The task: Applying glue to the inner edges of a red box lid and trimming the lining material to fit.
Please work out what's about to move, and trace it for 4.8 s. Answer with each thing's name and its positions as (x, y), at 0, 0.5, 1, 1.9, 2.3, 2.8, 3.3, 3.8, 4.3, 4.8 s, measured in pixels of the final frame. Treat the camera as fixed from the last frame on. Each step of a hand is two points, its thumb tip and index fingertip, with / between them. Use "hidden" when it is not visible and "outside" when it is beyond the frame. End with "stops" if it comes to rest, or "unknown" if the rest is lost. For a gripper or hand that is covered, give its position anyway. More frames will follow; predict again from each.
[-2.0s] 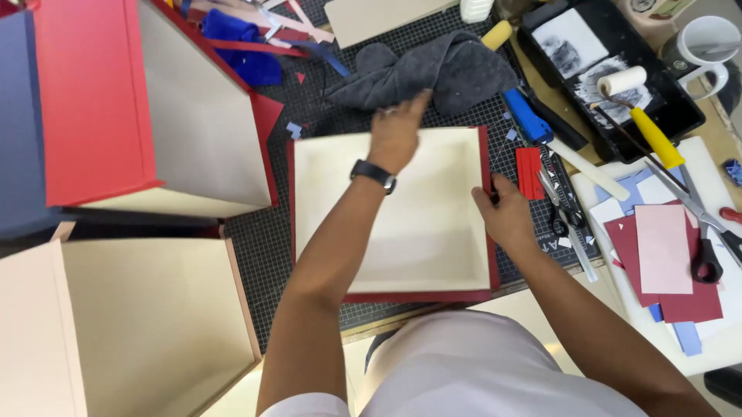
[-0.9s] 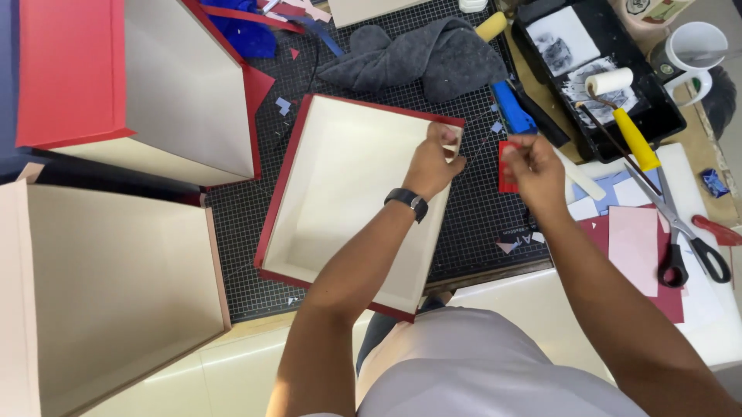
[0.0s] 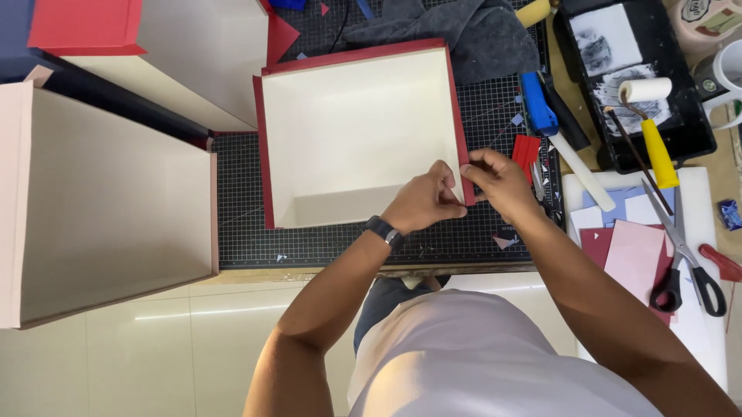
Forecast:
dark red box lid with cream lining: (359, 137) (362, 137) (362, 139) (363, 136) (370, 129) (406, 153) (407, 159) (408, 150) (408, 148) (402, 156)
dark grey cloth: (458, 31) (458, 31) (458, 31) (458, 31) (473, 32) (477, 46) (428, 25) (412, 16) stops
thin dark glue brush: (639, 160) (639, 160) (639, 160) (639, 160) (639, 160) (639, 160) (639, 160) (639, 160) (665, 139) (660, 65)
left hand: (463, 213)/(453, 187) (465, 217)/(452, 190) (462, 207)/(452, 187) (457, 174)/(454, 179) (476, 21)/(469, 13) outside outside (488, 74)/(497, 49) (500, 84)/(497, 55) (505, 95)/(492, 69)
right hand: (463, 167)/(465, 158) (475, 169)/(482, 153) (462, 214)/(457, 214) (463, 208)/(462, 210) (487, 203)/(468, 207) (511, 242)/(495, 233) (509, 246)/(496, 236) (651, 182)/(642, 191) (685, 142)/(672, 139) (654, 53)/(660, 64)

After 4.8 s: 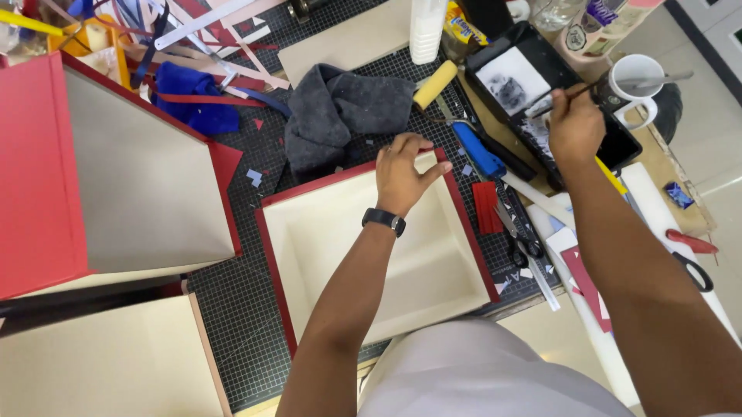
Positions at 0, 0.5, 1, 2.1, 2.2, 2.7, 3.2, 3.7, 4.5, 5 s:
dark red box lid with cream lining: (377, 249) (378, 251) (377, 251) (379, 251) (379, 249) (377, 250) (378, 250) (377, 250) (410, 230) (412, 228)
thin dark glue brush: (568, 97) (504, 179) (491, 175) (481, 208) (478, 203) (479, 204) (479, 201) (480, 196) (439, 202) (339, 214)
left hand: (449, 168)/(430, 148) (447, 167)/(426, 151) (448, 167)/(424, 152) (431, 165)/(428, 152) (427, 165)/(430, 153) (426, 142)/(425, 123) (432, 153)/(445, 113) (430, 153)/(433, 107) (293, 201)/(286, 182) (295, 199)/(290, 185)
right hand: (559, 91)/(568, 98) (483, 163)/(473, 163) (464, 161)/(457, 162) (456, 197)/(462, 186) (450, 205)/(465, 186) (452, 207)/(465, 187) (453, 208)/(466, 186) (453, 207)/(468, 183) (432, 202)/(420, 191) (318, 213)/(313, 210)

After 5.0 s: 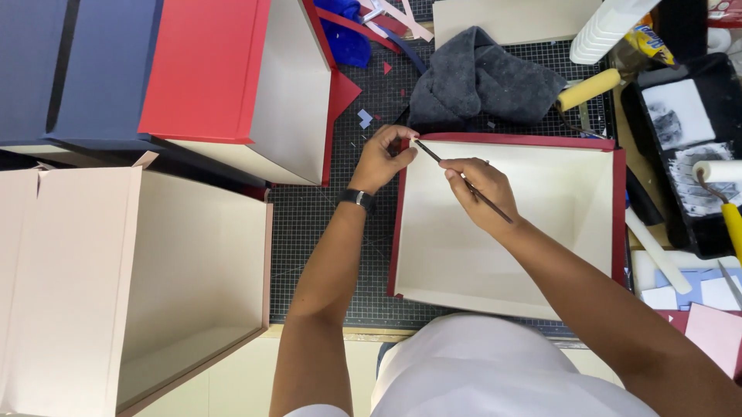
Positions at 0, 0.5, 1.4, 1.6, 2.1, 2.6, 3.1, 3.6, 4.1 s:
dark grey cloth: (479, 81) (479, 81) (479, 81) (479, 81) (479, 81) (479, 81) (479, 81) (484, 80) (451, 76)
thin dark glue brush: (464, 181) (463, 176) (515, 235) (548, 282) (566, 314) (568, 315) (631, 289) (714, 216) (731, 217)
left hand: (414, 152)/(416, 136) (415, 153)/(414, 137) (416, 153)/(416, 142) (420, 154)/(416, 144) (412, 152)/(431, 127) (412, 150)/(438, 134) (416, 150)/(446, 132) (440, 113)/(445, 60) (417, 47)/(408, 51)
right hand: (449, 172)/(444, 167) (450, 162)/(445, 162) (503, 233)/(488, 221) (534, 304)/(530, 291) (539, 321)/(543, 307) (539, 323)/(547, 308) (592, 316)/(606, 286) (708, 222)/(702, 207) (709, 220)/(710, 206)

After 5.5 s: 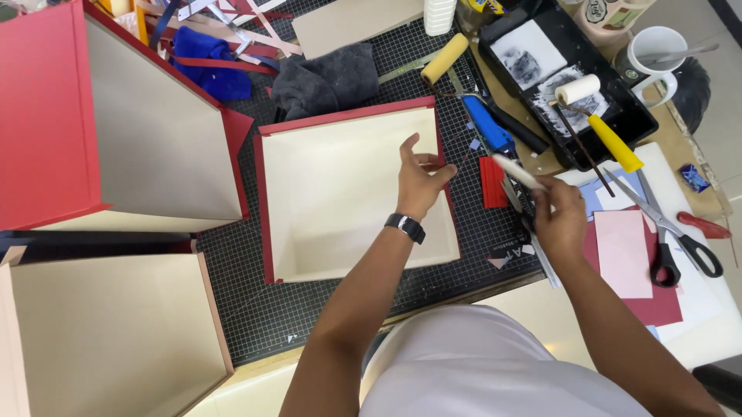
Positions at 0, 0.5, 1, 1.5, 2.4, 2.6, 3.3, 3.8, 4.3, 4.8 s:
dark red box lid with cream lining: (354, 191) (354, 191) (356, 191) (353, 193) (354, 191) (357, 209) (358, 215) (360, 217) (330, 196) (347, 156)
white bone folder: (524, 176) (472, 126) (499, 167) (473, 194) (481, 262) (511, 230) (503, 229) (581, 205) (607, 234) (607, 234)
small black-handled scissors: (518, 212) (518, 212) (518, 212) (518, 212) (518, 212) (518, 212) (518, 212) (518, 212) (563, 216) (531, 222)
left hand: (451, 170)/(415, 137) (453, 169)/(416, 151) (468, 185)/(424, 158) (460, 208)/(430, 179) (466, 223)/(437, 183) (473, 197)/(433, 169) (474, 200)/(423, 170) (464, 161)/(458, 215) (374, 139)/(384, 145) (412, 156)/(410, 127)
right hand: (536, 193)/(538, 183) (475, 133)/(463, 114) (507, 184)/(506, 158) (486, 206)/(476, 189) (490, 269)/(481, 254) (518, 244)/(508, 224) (515, 243)/(500, 238) (589, 227)/(585, 204) (528, 231)/(544, 225) (533, 222)/(545, 213)

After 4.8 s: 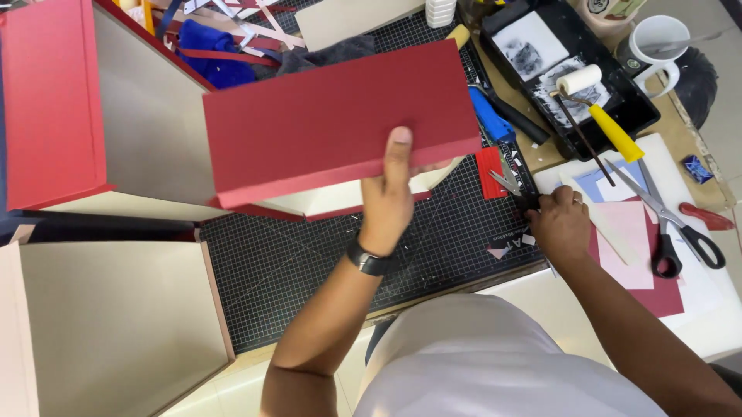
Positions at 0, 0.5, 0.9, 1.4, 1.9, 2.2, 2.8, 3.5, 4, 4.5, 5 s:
dark red box lid with cream lining: (342, 137) (345, 137) (356, 166) (365, 177) (365, 186) (367, 194) (371, 208) (380, 213) (374, 212) (375, 205) (377, 198)
small black-handled scissors: (518, 195) (550, 187) (529, 218) (548, 237) (554, 255) (561, 265) (566, 302) (596, 304) (599, 311) (632, 253) (611, 246)
left hand: (403, 132)/(403, 106) (437, 120)/(420, 88) (462, 173)/(448, 138) (465, 184)/(460, 156) (476, 200)/(462, 179) (477, 208)/(462, 185) (480, 221)/(463, 197) (488, 226)/(471, 203) (477, 227)/(444, 192) (470, 217)/(453, 193) (482, 206)/(457, 187)
right hand: (531, 212)/(543, 203) (503, 229)/(503, 231) (498, 259)/(483, 262) (510, 275)/(501, 277) (518, 289)/(515, 300) (518, 294)/(519, 311) (510, 303)/(510, 316) (518, 307)/(515, 315) (513, 311)/(518, 317) (514, 224)/(559, 197) (508, 203)/(560, 182)

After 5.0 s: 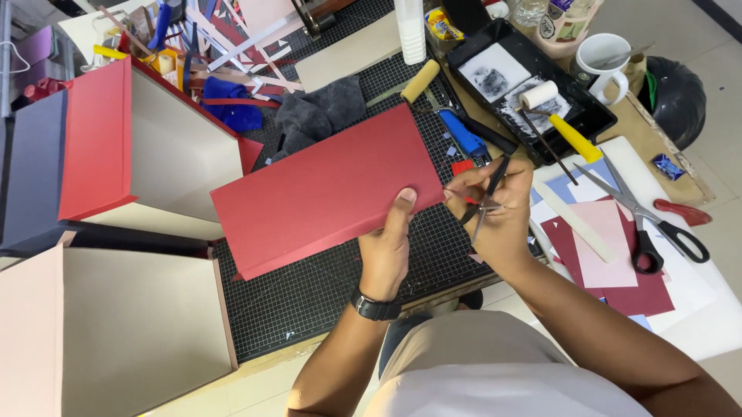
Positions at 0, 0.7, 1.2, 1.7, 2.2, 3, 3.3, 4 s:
dark red box lid with cream lining: (328, 191) (310, 161) (327, 142) (296, 156) (253, 175) (244, 178) stops
small black-handled scissors: (485, 203) (450, 127) (429, 78) (386, 132) (335, 196) (322, 272) (311, 271) (283, 269)
left hand: (413, 193)/(395, 180) (381, 144)/(372, 130) (276, 202)/(287, 196) (237, 226)/(193, 187) (222, 262)/(228, 237) (216, 237)/(202, 215) (213, 239)/(196, 215) (215, 239)/(193, 209)
right hand: (442, 192)/(481, 170) (419, 139)/(451, 108) (399, 103)/(414, 76) unknown

